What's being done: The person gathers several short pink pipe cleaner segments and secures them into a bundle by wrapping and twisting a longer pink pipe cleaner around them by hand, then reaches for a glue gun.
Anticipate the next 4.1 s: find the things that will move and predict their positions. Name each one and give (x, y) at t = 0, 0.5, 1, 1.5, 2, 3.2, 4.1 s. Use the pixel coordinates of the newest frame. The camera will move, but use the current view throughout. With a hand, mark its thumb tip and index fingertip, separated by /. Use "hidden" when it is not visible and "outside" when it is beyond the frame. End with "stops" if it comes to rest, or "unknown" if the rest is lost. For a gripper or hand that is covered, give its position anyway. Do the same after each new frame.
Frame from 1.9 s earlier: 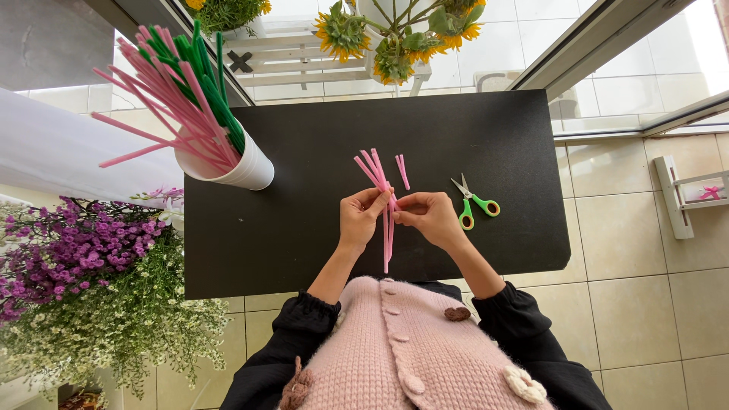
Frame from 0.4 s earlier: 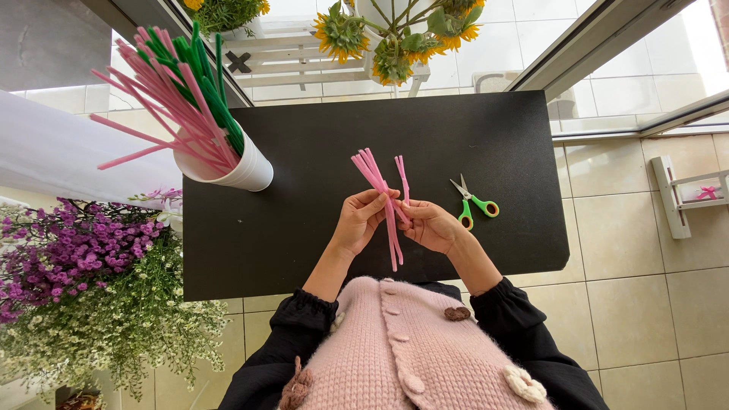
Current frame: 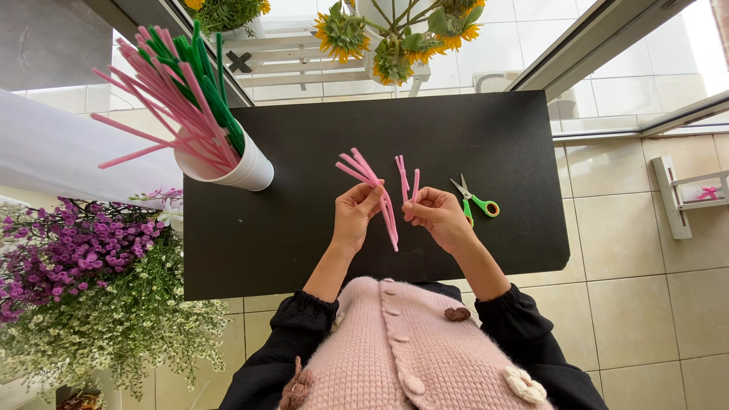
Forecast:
pink pipe cleaner bundle: (382, 195) (389, 201) (393, 205) (396, 204) (404, 208) (403, 203) (397, 201)
left hand: (382, 188)/(382, 181) (389, 191)/(385, 186) (393, 193)/(390, 191) (402, 206)/(402, 200) (410, 229)/(409, 197) (400, 204)/(408, 204) (396, 203)/(403, 203)
right hand: (405, 205)/(410, 204) (396, 220)/(402, 216) (390, 205)/(399, 205) (394, 191)/(396, 188) (413, 176)/(419, 172) (395, 201)/(402, 194) (407, 202)/(406, 170)

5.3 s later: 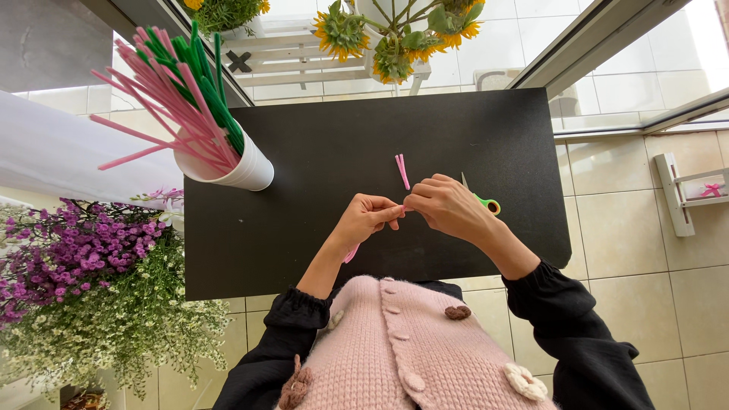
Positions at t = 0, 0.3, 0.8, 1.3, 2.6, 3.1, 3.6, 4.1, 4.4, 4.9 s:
pink pipe cleaner bundle: (404, 208) (405, 207) (399, 204) (402, 211) (411, 209) (407, 205) (405, 189) (405, 195) stops
right hand: (409, 206)/(415, 210) (407, 203)/(417, 210) (403, 202)/(403, 206) (412, 208)/(416, 212) (417, 204)/(425, 219) (417, 204)/(418, 208) (398, 185)/(401, 187) (397, 182)/(403, 183) (405, 178)/(410, 181) (416, 168)/(419, 172)

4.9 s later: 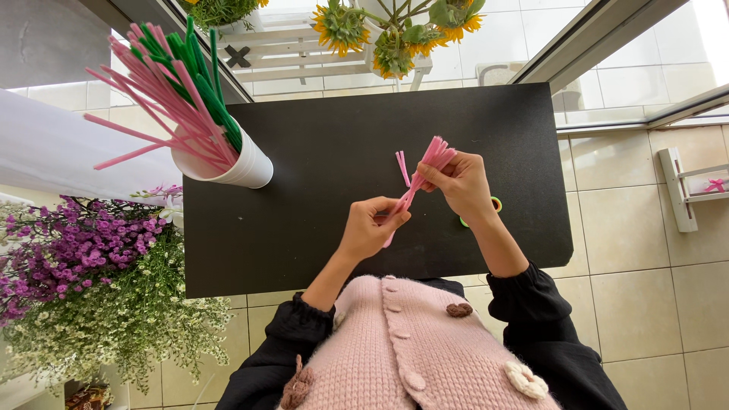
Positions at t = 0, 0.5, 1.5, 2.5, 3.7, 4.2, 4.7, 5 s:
left hand: (409, 208)/(408, 204) (411, 205)/(414, 208) (402, 196)/(402, 189) (404, 195)/(403, 190) (407, 205)/(406, 191) (413, 213)/(409, 194) (411, 206)/(406, 190) (410, 197)/(402, 185)
right hand: (417, 166)/(420, 170) (409, 184)/(414, 176) (412, 208)/(415, 218) (402, 210)/(401, 211) (400, 220)/(404, 205) (400, 222)/(405, 205) (395, 222)/(398, 210) (395, 219)/(397, 215)

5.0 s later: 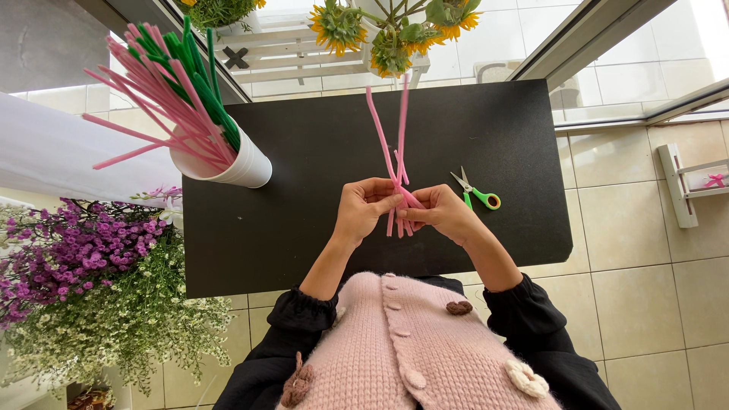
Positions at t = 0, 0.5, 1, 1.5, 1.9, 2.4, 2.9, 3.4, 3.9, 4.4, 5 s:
pink pipe cleaner bundle: (399, 190) (393, 186) (388, 179) (388, 175) (391, 174) (385, 174) (384, 175) (383, 173) (386, 175) (382, 179) (383, 182)
left hand: (408, 195)/(400, 182) (403, 192)/(395, 180) (397, 186)/(389, 174) (396, 180)/(388, 169) (399, 179)/(390, 167) (400, 175)/(395, 168) (394, 174)/(390, 171) (392, 174)/(386, 170) (396, 179)/(386, 177) (397, 190)/(397, 178) (398, 199)/(398, 181)
right hand: (394, 217)/(395, 212) (394, 215)/(397, 218) (396, 213)/(397, 218) (386, 206)/(390, 212) (386, 202)/(391, 212) (399, 184)/(384, 205) (398, 192)/(391, 210) (396, 195)/(392, 213) (398, 192)/(395, 213) (397, 196)/(395, 201) (393, 217)/(394, 205)

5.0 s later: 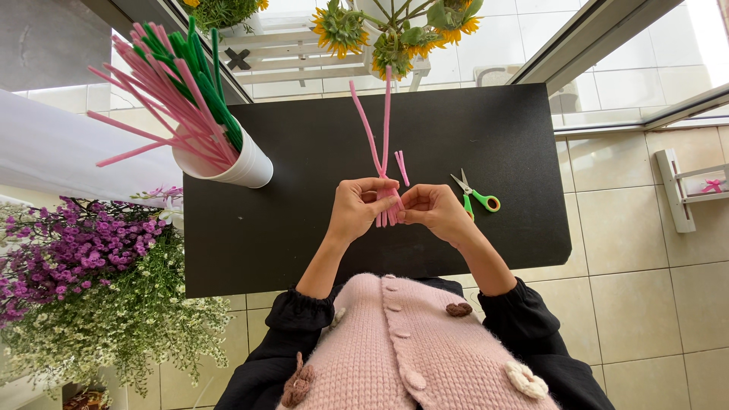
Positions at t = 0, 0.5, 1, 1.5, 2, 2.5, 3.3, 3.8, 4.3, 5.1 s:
pink pipe cleaner bundle: (384, 182) (382, 181) (383, 182) (382, 180) (380, 178) (378, 176) (383, 173) (380, 172) (372, 170) (370, 169)
left hand: (399, 199)/(399, 181) (400, 196)/(399, 178) (400, 196)/(397, 175) (400, 195)/(396, 174) (398, 190)/(393, 173) (397, 189)/(391, 171) (394, 196)/(394, 167) (398, 191)/(396, 173) stops
right hand: (394, 217)/(395, 205) (394, 220)/(397, 207) (397, 218)/(399, 208) (388, 219)/(390, 209) (383, 211)/(389, 212) (385, 206)/(390, 209) (392, 205)/(395, 206) (389, 205)/(392, 205) (392, 200)/(396, 201) (392, 199)/(390, 201)

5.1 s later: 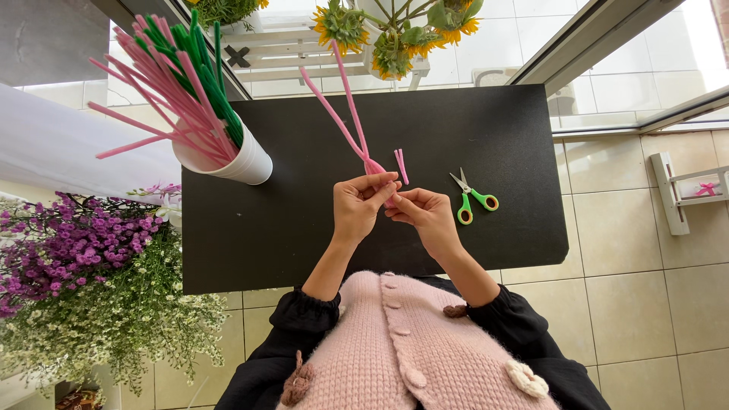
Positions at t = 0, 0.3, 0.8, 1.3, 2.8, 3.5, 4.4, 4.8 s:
pink pipe cleaner bundle: (371, 166) (370, 166) (365, 166) (380, 182) (389, 176) (387, 172) (379, 163) (376, 162)
left hand: (399, 185)/(396, 170) (395, 183)/(393, 169) (391, 183)/(390, 168) (377, 182)/(378, 168) (398, 197)/(400, 199) (400, 191)/(403, 193) (393, 178)/(394, 180) (394, 177)/(394, 176)
right hand: (393, 196)/(391, 198) (384, 204)/(387, 197) (388, 200)/(385, 196) (407, 185)/(402, 185) (408, 158)/(402, 153) (394, 164)/(388, 163) (396, 190)/(403, 184) (392, 197)/(401, 192)

